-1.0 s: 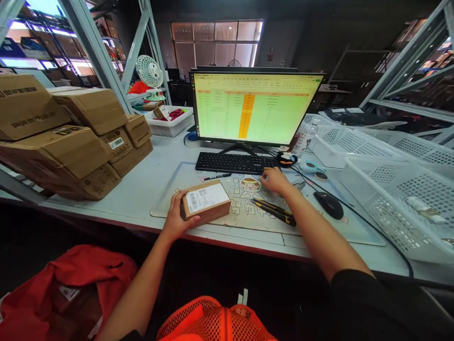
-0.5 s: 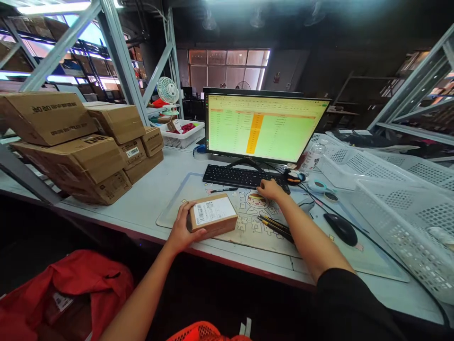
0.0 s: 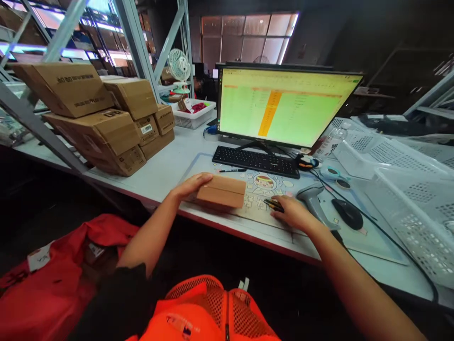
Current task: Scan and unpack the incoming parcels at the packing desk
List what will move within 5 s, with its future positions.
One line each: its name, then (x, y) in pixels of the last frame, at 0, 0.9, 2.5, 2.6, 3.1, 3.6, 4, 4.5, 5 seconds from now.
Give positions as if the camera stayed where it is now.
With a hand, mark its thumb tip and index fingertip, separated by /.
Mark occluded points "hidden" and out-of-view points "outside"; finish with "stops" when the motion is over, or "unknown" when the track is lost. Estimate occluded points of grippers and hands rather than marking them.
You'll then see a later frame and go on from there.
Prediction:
small cardboard parcel with shipping label: (221, 192) (226, 187) (232, 194) (232, 194) (232, 196) (231, 199) (231, 194) (236, 197) (239, 192)
yellow and black utility knife: (277, 206) (260, 189) (269, 194) (269, 198) (257, 185) (242, 168) (282, 199) (261, 201) (261, 201)
left hand: (213, 176)/(214, 178) (219, 166)/(219, 171) (224, 203)/(219, 172) (225, 201)/(220, 175) (223, 203)/(221, 174) (222, 203)/(221, 176) (224, 202)/(220, 170) (235, 202)/(233, 193) (234, 198)/(236, 193)
right hand: (273, 210)/(270, 200) (253, 187)/(249, 176) (258, 191)/(253, 179) (258, 197)/(253, 184) (247, 183)/(237, 178) (225, 181)/(226, 186) (289, 203)/(281, 197) (248, 187)/(247, 178) (237, 170)/(248, 181)

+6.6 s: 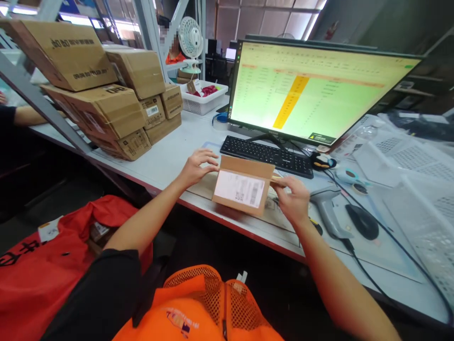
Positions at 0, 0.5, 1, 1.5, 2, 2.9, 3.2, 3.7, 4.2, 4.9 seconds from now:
small cardboard parcel with shipping label: (243, 187) (248, 165) (284, 159) (204, 164) (191, 160) stops
grey handheld barcode scanner: (328, 211) (328, 211) (328, 211) (328, 211) (330, 208) (327, 198) (327, 204) (303, 235) (318, 200) (327, 211)
white bubble-wrapped product box: (239, 192) (239, 192) (239, 192) (239, 192) (245, 186) (237, 178) (243, 183) (256, 185) (242, 175) (248, 168)
black computer mouse: (362, 222) (362, 222) (362, 222) (362, 222) (362, 222) (362, 222) (362, 222) (362, 222) (362, 222) (361, 212)
left hand: (220, 168)/(216, 168) (227, 159)/(219, 165) (239, 145)/(237, 113) (197, 181)/(174, 140) (227, 187)/(218, 160) (242, 183)/(234, 170) (229, 168)/(253, 177) (241, 174)/(265, 183) (251, 177)/(239, 173) (251, 182)/(241, 167)
right hand: (271, 183)/(270, 184) (262, 171)/(265, 173) unknown

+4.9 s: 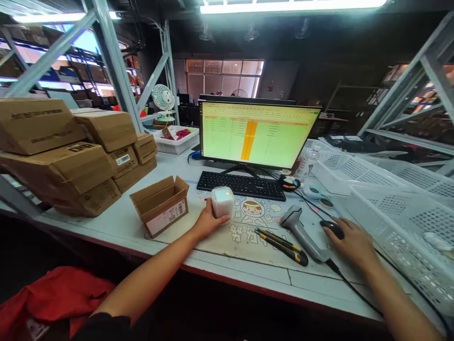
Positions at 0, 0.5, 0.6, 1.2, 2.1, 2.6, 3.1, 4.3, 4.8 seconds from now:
left hand: (228, 217)/(217, 202) (228, 217)/(219, 205) (228, 216)/(219, 205) (214, 201)/(220, 198) (219, 196)/(217, 183) (221, 191)/(217, 182) (221, 192)/(218, 182) (217, 194)/(217, 184) (218, 197)/(220, 185)

